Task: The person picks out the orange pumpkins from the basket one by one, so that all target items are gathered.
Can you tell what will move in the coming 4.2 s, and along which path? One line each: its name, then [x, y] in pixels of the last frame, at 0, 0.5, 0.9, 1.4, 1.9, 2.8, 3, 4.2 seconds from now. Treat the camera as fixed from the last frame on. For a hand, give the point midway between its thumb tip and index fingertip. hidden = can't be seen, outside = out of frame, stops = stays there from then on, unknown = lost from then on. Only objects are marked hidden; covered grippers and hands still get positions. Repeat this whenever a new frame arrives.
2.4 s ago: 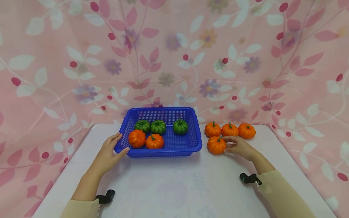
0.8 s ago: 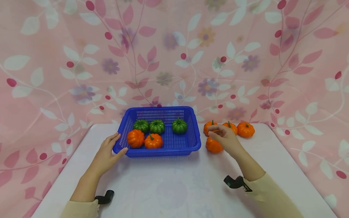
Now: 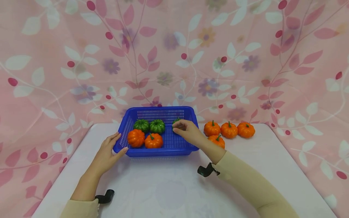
orange toy pumpkin: [154, 142] [154, 142] [154, 142] [153, 142] [154, 140] [178, 129] [187, 129] [237, 137]
right hand: [172, 129] [156, 134] [153, 137] [152, 138] [153, 135] [179, 124] [189, 124] [241, 133]

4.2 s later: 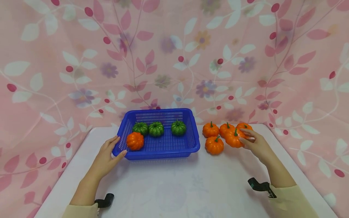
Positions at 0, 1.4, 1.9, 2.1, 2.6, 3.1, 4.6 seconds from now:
orange toy pumpkin: [235, 137] [233, 146] stops
right hand: [239, 134] [237, 143] [239, 141] [241, 135] [224, 122] [187, 120] [131, 133]

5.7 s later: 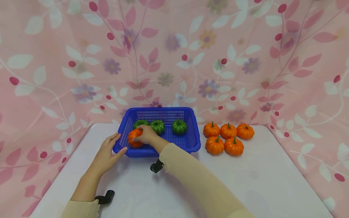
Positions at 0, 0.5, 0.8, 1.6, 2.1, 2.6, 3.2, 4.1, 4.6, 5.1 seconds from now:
orange toy pumpkin: [136, 139] [139, 134] [144, 129] [188, 122] [222, 125] [245, 132] [257, 139] [254, 147] [255, 149] [253, 147]
right hand: [132, 134] [135, 130] [142, 125] [188, 118] [225, 123] [246, 129] [261, 140] [256, 148] stops

